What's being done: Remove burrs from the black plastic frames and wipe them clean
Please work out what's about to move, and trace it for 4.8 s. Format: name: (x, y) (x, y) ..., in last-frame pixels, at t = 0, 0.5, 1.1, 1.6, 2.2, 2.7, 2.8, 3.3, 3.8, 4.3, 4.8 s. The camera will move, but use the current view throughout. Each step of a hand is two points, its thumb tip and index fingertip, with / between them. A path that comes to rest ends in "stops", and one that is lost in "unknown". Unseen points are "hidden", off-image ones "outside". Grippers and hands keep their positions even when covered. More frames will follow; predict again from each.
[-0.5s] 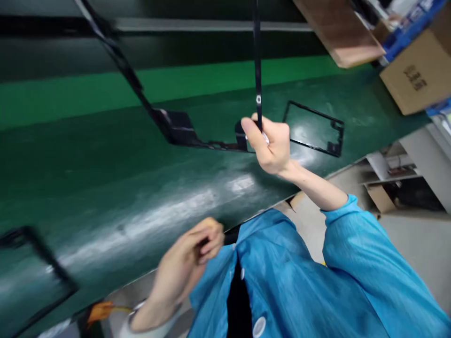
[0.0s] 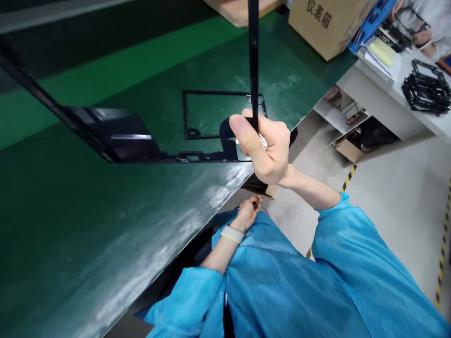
black plastic frame: (134, 56) (210, 79) outside (25, 232) outside outside outside (31, 250) (3, 262) outside outside
white wiping cloth: (262, 142) (281, 143) (198, 183) (145, 208) (148, 213) (152, 217) (154, 217) (170, 213) (155, 219) (148, 226) (141, 230)
right hand: (233, 116)/(235, 150) (266, 120)/(264, 154) (76, 179)/(170, 184) (98, 208)/(170, 203) (104, 214)/(175, 208) (119, 216)/(175, 214) (121, 216)/(179, 214) (143, 212)/(190, 212) (124, 218)/(179, 217) (108, 229)/(175, 223) (97, 237)/(170, 228)

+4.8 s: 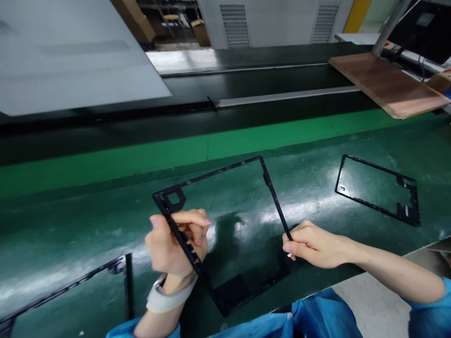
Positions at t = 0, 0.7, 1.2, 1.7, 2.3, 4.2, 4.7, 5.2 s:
black plastic frame: (229, 233) (252, 262) (261, 262) (265, 263) (266, 262) (251, 252) (253, 250) (251, 240)
white wiping cloth: (290, 254) hidden hidden hidden hidden hidden hidden (315, 191)
left hand: (150, 218)/(203, 225) (210, 196)/(234, 197) (225, 204)/(237, 199) (233, 210)/(236, 209) (230, 216)/(230, 213) (221, 194)/(217, 197) unknown
right hand: (281, 247)/(295, 262) (290, 246)/(318, 249) (301, 229)/(326, 238) (300, 238)/(326, 236) (298, 241)/(325, 239) (304, 195)/(309, 213) (303, 195)/(309, 211) (307, 193)/(304, 198)

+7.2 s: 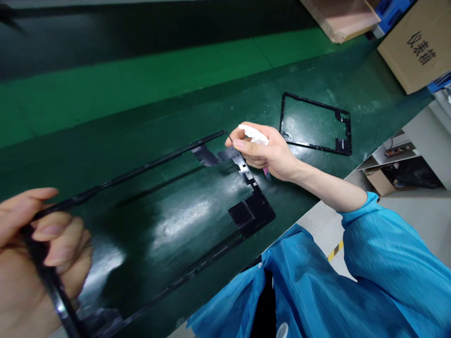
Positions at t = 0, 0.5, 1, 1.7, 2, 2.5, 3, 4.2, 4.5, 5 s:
black plastic frame: (159, 230) (155, 231) (170, 218) (221, 253) (221, 253) (221, 253) (221, 253) (191, 226) (213, 207) (206, 206)
white wiping cloth: (254, 134) (255, 135) (255, 135) (240, 152) (229, 166) (219, 189) (218, 197) (256, 187) (235, 195) (190, 223)
pink and white deburring tool: (267, 174) (267, 173) (267, 172) hidden hidden hidden hidden hidden hidden (212, 169)
right hand: (227, 150)/(231, 145) (226, 150)/(234, 147) (224, 146)/(235, 148) (224, 163)/(221, 160) (225, 166)/(202, 157) (229, 193)/(189, 179) (220, 198)/(188, 187) (259, 193)/(234, 183) (217, 184)/(207, 191) (179, 207)/(185, 217)

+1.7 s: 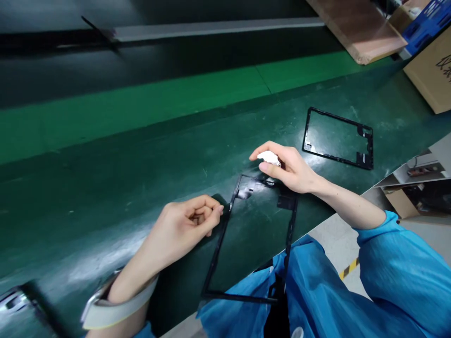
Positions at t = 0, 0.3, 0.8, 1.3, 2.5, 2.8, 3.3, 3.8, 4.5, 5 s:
black plastic frame: (254, 239) (254, 239) (254, 239) (254, 239) (228, 216) (246, 202) (239, 201) (238, 201) (239, 202) (243, 200)
white wiping cloth: (268, 158) (260, 169) (248, 188) (246, 195) (290, 188) (266, 194) (219, 216) (217, 218) (216, 231) (226, 241)
pink and white deburring tool: hidden hidden hidden hidden hidden hidden (243, 170) (241, 175) (246, 190) (259, 208)
left hand: (225, 207)/(217, 219) (244, 207)/(247, 188) (237, 197)/(234, 193) (239, 195)/(239, 196) (182, 196)/(177, 206) (216, 237)/(200, 229) (242, 254)/(197, 203) (238, 258)/(199, 200) (235, 258)/(197, 200) (230, 247)/(199, 199)
right hand: (256, 166)/(251, 163) (257, 169)/(239, 159) (255, 193)/(226, 176) (248, 196)/(225, 183) (291, 194)/(271, 183) (252, 182)/(243, 188) (212, 200)/(215, 210) (208, 204)/(212, 211) (217, 220)/(224, 227) (231, 244)/(239, 249)

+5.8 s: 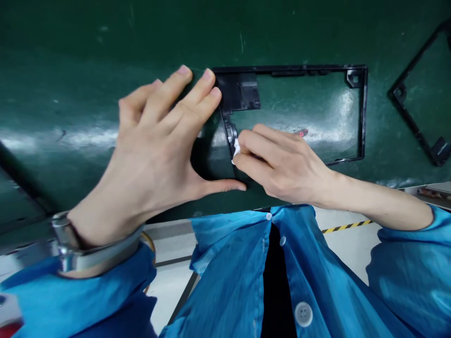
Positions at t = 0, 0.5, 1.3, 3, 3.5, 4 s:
black plastic frame: (292, 119) (298, 121) hidden (378, 105) stops
white wiping cloth: (237, 150) (243, 163) (364, 125) hidden hidden hidden
pink and white deburring tool: (301, 133) (300, 146) hidden hidden hidden hidden
right hand: (250, 159)/(251, 170) (243, 172)/(250, 181) (387, 106)/(376, 123) unknown

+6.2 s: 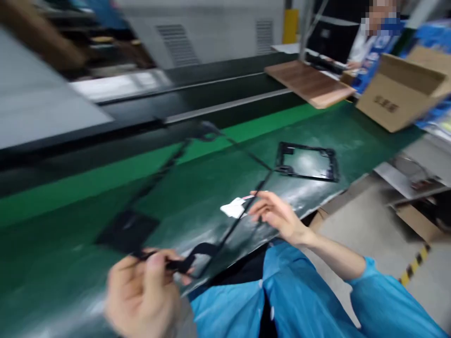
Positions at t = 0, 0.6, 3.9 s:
black plastic frame: (187, 197) (186, 238) (214, 275)
left hand: (157, 261)/(151, 258) (129, 298)/(138, 298) (122, 300)/(160, 275)
right hand: (261, 216)/(248, 198) (255, 211)/(250, 227) (255, 270)/(266, 271)

